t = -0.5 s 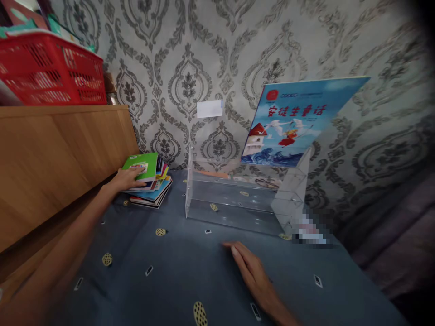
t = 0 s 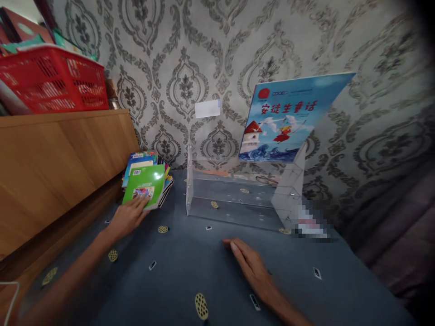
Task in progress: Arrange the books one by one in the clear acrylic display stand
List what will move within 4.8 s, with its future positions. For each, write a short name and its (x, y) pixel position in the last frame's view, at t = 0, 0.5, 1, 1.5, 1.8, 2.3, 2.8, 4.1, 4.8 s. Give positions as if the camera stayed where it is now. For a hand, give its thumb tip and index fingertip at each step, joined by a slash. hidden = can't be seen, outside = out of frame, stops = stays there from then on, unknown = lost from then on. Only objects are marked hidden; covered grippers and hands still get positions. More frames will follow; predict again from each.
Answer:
green Journey to the West book: (145, 187) (158, 268) (193, 292) (225, 306) (226, 305) (237, 307) (238, 302) (224, 292) (214, 287)
left hand: (146, 211)/(149, 200) (144, 267)/(147, 243) (185, 273)/(187, 244) (217, 282)/(220, 248) (223, 276)/(225, 245) outside/(286, 297) (256, 310)/(259, 283) outside/(241, 293) outside/(217, 319)
right hand: (231, 245)/(221, 245) (229, 244)/(218, 247) (230, 251)/(218, 247) (220, 267)/(216, 241) (258, 277)/(245, 253) (282, 284)/(266, 272) (290, 292)/(270, 282) (287, 301)/(267, 286) (249, 274)/(235, 257)

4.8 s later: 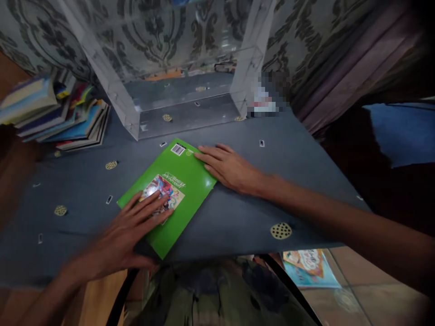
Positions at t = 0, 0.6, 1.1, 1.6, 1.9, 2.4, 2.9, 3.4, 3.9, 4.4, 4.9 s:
green Journey to the West book: (169, 190) (172, 179) (176, 173) (179, 176) (174, 176) (174, 177) (176, 178) (178, 182) (185, 215) (188, 244) (179, 193)
left hand: (163, 258)/(176, 209) (185, 225)/(185, 200) (181, 219)/(191, 201) (180, 219)/(190, 203) (182, 221)/(188, 202) (171, 209)/(179, 196) (154, 191)/(156, 179) (144, 193)/(158, 184) (145, 242)/(162, 223) (148, 263)/(157, 241) (108, 146)/(141, 155)
right hand: (205, 166)/(192, 158) (199, 147)/(186, 144) (209, 194)/(189, 195) (216, 217)/(193, 219) (212, 229)/(195, 229) (201, 152)/(192, 146) (201, 158)/(193, 148) (168, 243)/(153, 236) (213, 268)/(193, 232) (235, 307)/(210, 269) (199, 140)/(188, 138)

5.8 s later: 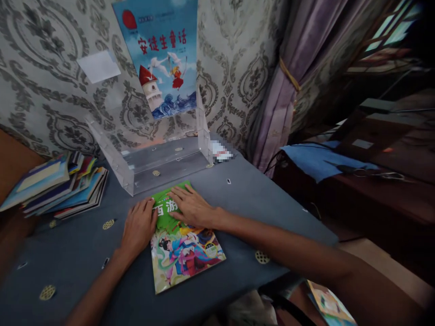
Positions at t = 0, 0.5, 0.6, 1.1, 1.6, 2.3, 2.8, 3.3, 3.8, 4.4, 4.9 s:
green Journey to the West book: (181, 234) (182, 231) (182, 230) (182, 224) (180, 218) (165, 228) stops
left hand: (156, 209)/(156, 202) (169, 197)/(176, 190) (175, 195)/(182, 187) (171, 189)/(176, 183) (171, 191)/(178, 187) (183, 202)/(178, 198) (187, 206)/(182, 198) (185, 204)/(183, 192) (187, 205)/(179, 203) (185, 202)/(180, 200) (186, 205)/(181, 205)
right hand: (170, 214)/(168, 196) (189, 202)/(185, 190) (190, 201)/(186, 189) (182, 190)/(176, 183) (195, 204)/(185, 197) (188, 253)/(181, 251) (199, 181)/(191, 179) (201, 182)/(194, 178) (201, 185)/(193, 180) (203, 185)/(194, 178) (200, 191)/(189, 183)

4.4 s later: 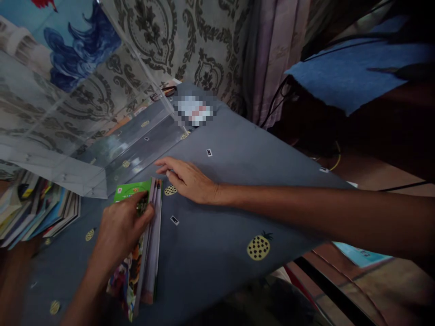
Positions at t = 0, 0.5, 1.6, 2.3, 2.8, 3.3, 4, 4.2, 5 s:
green Journey to the West book: (130, 243) (130, 240) (138, 232) (129, 234) (126, 224) (128, 222) (124, 226) (126, 227) (141, 220)
left hand: (150, 201)/(150, 196) (154, 202)/(152, 201) (142, 212)/(145, 196) (163, 271)/(165, 252) (159, 254)/(160, 242) (153, 255)/(160, 242) (154, 269)/(160, 247) (137, 255)/(143, 232) (119, 214)/(120, 198)
right hand: (168, 171)/(153, 167) (163, 182)/(147, 177) (147, 193)/(141, 182) (149, 209)/(144, 203) (147, 222)/(150, 227) (149, 226)/(156, 231) (176, 259)/(155, 249) (173, 265)/(158, 248) (136, 207)/(132, 187)

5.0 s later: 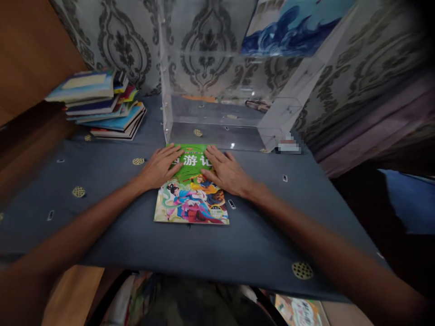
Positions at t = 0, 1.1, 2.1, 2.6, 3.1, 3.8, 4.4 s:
green Journey to the West book: (192, 181) (188, 181) (186, 187) (190, 179) (192, 179) (184, 187) (185, 192)
left hand: (181, 163)/(184, 152) (179, 163)/(184, 152) (175, 160)/(171, 149) (171, 151)/(165, 142) unknown
right hand: (201, 169)/(201, 151) (208, 216)/(205, 183) (200, 169)/(208, 152) (203, 171)/(211, 152) (203, 171)/(210, 151) (222, 173)/(215, 168) (236, 161)/(225, 153)

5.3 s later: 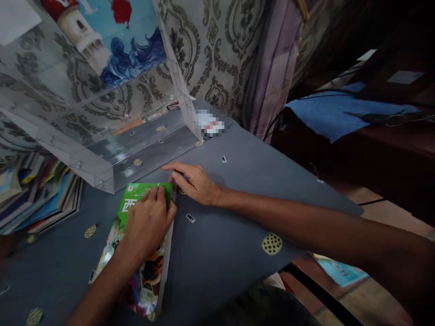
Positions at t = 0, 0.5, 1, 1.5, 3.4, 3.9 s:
green Journey to the West book: (138, 243) (135, 242) (131, 228) (129, 225) (136, 224) (141, 229)
left hand: (168, 198)/(163, 190) (151, 303)/(155, 242) (153, 270)/(149, 231) (147, 268)/(150, 234) (146, 199)/(146, 187) (121, 212)/(125, 198)
right hand: (172, 174)/(160, 171) (164, 188)/(162, 186) (150, 189)/(145, 186) (152, 204)/(145, 198) outside (148, 207)/(136, 192)

